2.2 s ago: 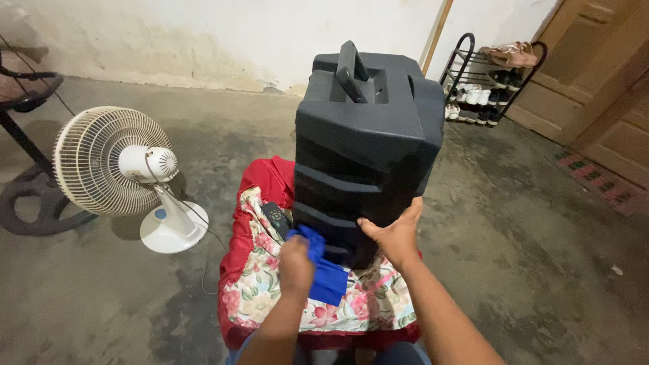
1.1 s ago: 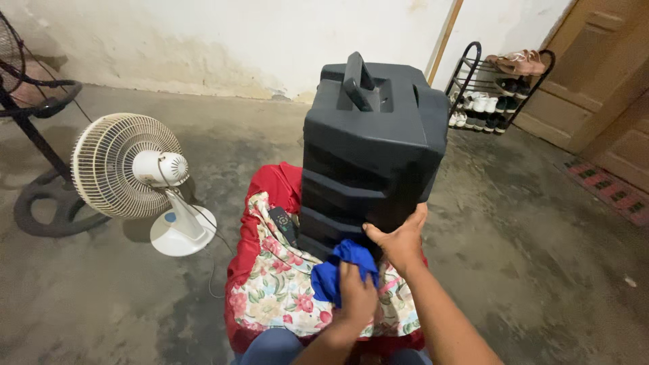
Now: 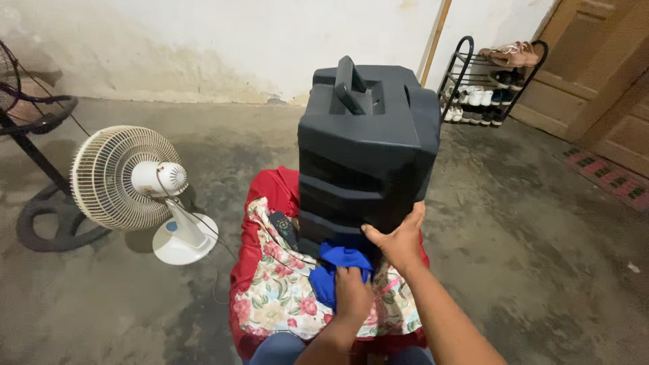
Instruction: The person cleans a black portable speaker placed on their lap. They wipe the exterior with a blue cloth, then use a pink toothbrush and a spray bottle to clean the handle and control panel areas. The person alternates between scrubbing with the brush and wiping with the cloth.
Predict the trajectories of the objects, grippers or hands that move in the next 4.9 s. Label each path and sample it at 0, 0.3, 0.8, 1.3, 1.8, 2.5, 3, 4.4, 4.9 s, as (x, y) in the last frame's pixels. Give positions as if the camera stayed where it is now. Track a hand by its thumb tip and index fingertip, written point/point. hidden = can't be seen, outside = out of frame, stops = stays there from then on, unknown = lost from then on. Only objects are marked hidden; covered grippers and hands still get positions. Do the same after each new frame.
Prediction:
blue cloth: (338, 271) (315, 275) (327, 276) (347, 288) (360, 277) (388, 256) (415, 220) (419, 202) (391, 266)
left hand: (364, 276)/(351, 259) (301, 254)/(296, 251) (314, 261)/(312, 262) (360, 278)/(363, 278) (367, 284)/(368, 268) (363, 160)/(353, 127) (365, 162)/(354, 128) (362, 164)/(353, 131) (369, 165)/(360, 132)
right hand: (365, 227)/(415, 193) (363, 229)/(414, 196) (362, 228)/(412, 196) (372, 249)/(412, 222) (374, 264)/(371, 255) (367, 267)/(379, 239) (390, 209)/(413, 180) (400, 183)/(429, 171) (361, 241)/(396, 238)

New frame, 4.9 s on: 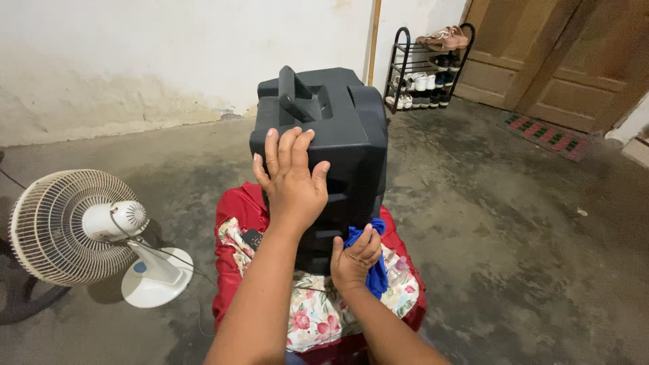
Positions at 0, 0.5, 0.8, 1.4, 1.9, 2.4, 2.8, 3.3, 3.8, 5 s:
blue cloth: (370, 255) (377, 243) (370, 261) (364, 272) (328, 264) (324, 273) (294, 266) (299, 266) (274, 258) (275, 283)
left hand: (325, 164)/(309, 134) (307, 251)/(285, 215) (292, 276)/(289, 232) (293, 281)/(289, 230) (297, 281)/(290, 233) (313, 265)/(296, 241) (262, 243)/(257, 240) (280, 236)/(265, 230) (285, 235)/(282, 222) (274, 141)/(258, 120)
right hand: (337, 238)/(370, 227) (353, 216)/(385, 202) (341, 258)/(374, 243) (337, 266)/(368, 253) (320, 258)/(318, 242) (326, 275)/(327, 257) (352, 226)/(385, 201) (333, 221)/(375, 179) (333, 221)/(377, 183) (316, 181)/(356, 120)

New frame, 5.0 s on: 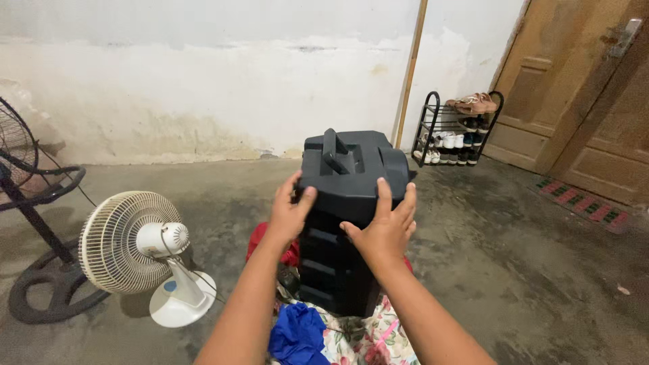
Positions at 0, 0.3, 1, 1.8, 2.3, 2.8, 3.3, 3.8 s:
left hand: (313, 190)/(301, 171) (331, 208)/(308, 176) (318, 142)/(316, 150) (346, 132)/(350, 145) (351, 130)/(352, 136) (373, 155)/(363, 156) (358, 172)/(353, 157) (329, 214)/(334, 202)
right hand: (344, 228)/(384, 181) (352, 227)/(379, 185) (356, 210)/(395, 171) (330, 158)/(338, 159) (358, 149)/(354, 134) (380, 161)/(372, 147) (365, 171)/(375, 141) (345, 196)/(348, 172)

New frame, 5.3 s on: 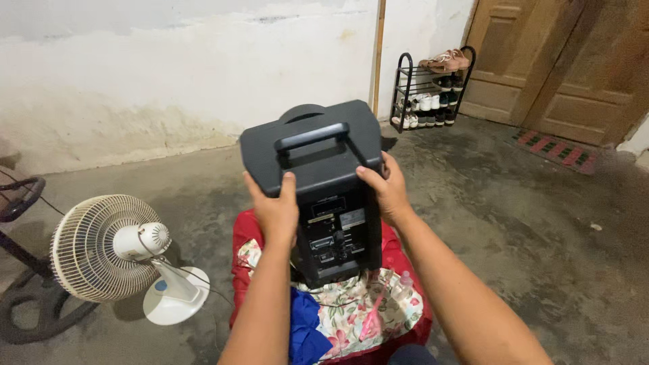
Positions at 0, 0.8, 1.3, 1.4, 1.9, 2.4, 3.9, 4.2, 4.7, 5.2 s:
black portable speaker: (324, 198) (326, 204) (324, 211) (323, 212) (321, 205) stops
blue cloth: (305, 326) (305, 326) (305, 326) (305, 326) (305, 326) (305, 326) (305, 326) (305, 326) (281, 350) (285, 329)
small clear spray bottle with pink top: (403, 286) (403, 286) (403, 286) (403, 286) (398, 286) (394, 286) (361, 293) (366, 297) (362, 201) (330, 269)
left hand: (289, 176)/(248, 172) (299, 170)/(253, 159) (298, 206)/(263, 182) (299, 216)/(265, 189) (309, 265)/(282, 229) (341, 323)/(324, 283) (360, 330)/(350, 288) (364, 333)/(351, 296) (272, 320)/(265, 306) (274, 328)/(249, 308)
right hand: (363, 171)/(368, 152) (368, 173)/(372, 162) (364, 183)/(392, 156) (364, 187)/(392, 159) (378, 243)/(390, 216) (391, 287)/(397, 272) (357, 300)/(378, 248) (376, 292)/(373, 244) (348, 209)/(361, 157) (317, 284)/(326, 243)

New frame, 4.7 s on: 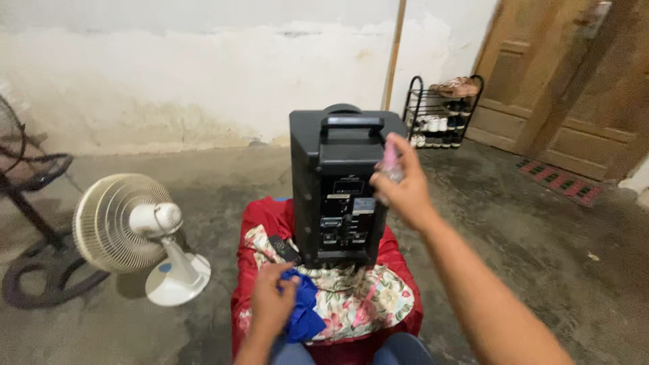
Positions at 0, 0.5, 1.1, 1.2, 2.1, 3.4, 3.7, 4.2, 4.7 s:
blue cloth: (300, 306) (299, 297) (315, 287) (316, 287) (261, 219) (331, 230) stops
small clear spray bottle with pink top: (388, 172) (350, 238) (350, 281) (354, 283) (395, 265) (419, 186) (403, 153) (394, 150) (381, 142)
pink toothbrush: (369, 301) (369, 301) (369, 301) (369, 301) (369, 301) (376, 252) (352, 161) (321, 110) (322, 110)
left hand: (294, 280)/(289, 267) (289, 297)/(267, 278) (322, 323)/(330, 290) (317, 320)/(326, 304) (250, 236)/(243, 238) (359, 269)/(361, 262) (330, 192)/(330, 188) (328, 150)/(311, 141) (330, 150)/(314, 144)
right hand: (375, 180)/(390, 136) (337, 251)/(347, 217) (340, 287)/(347, 258) (345, 295)/(353, 267) (381, 272)/(396, 246) (404, 203)/(417, 163) (395, 171)/(398, 131) (384, 159)/(388, 118) (373, 158)/(375, 122)

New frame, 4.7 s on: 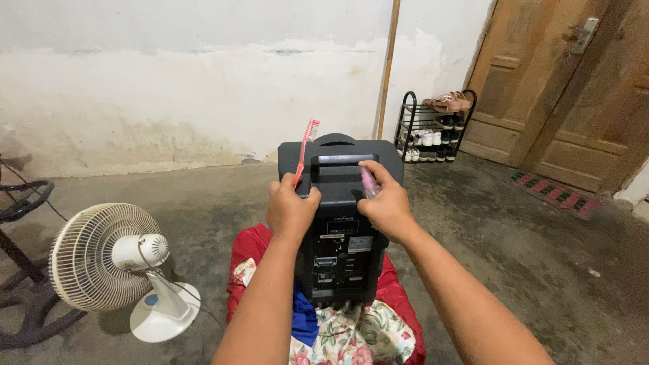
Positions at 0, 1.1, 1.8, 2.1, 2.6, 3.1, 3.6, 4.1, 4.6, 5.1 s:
small clear spray bottle with pink top: (370, 186) (388, 198) (395, 198) (396, 201) (400, 202) stops
pink toothbrush: (304, 150) (318, 183) (333, 169) (327, 172) (323, 177) (329, 186) (336, 189) (344, 195) (367, 179) (365, 180)
left hand: (315, 190)/(297, 183) (310, 200)/(311, 204) (327, 183)/(326, 189) (319, 181)/(316, 189) (312, 195)/(313, 200) (316, 206)/(318, 210) (322, 213)/(326, 211) (333, 218)/(331, 224) (361, 200)/(359, 204) (353, 202)/(352, 202)
right hand: (362, 201)/(363, 162) (380, 211)/(376, 171) (388, 207)/(381, 167) (391, 210)/(383, 170) (396, 209)/(387, 170) (395, 210)/(383, 174) stops

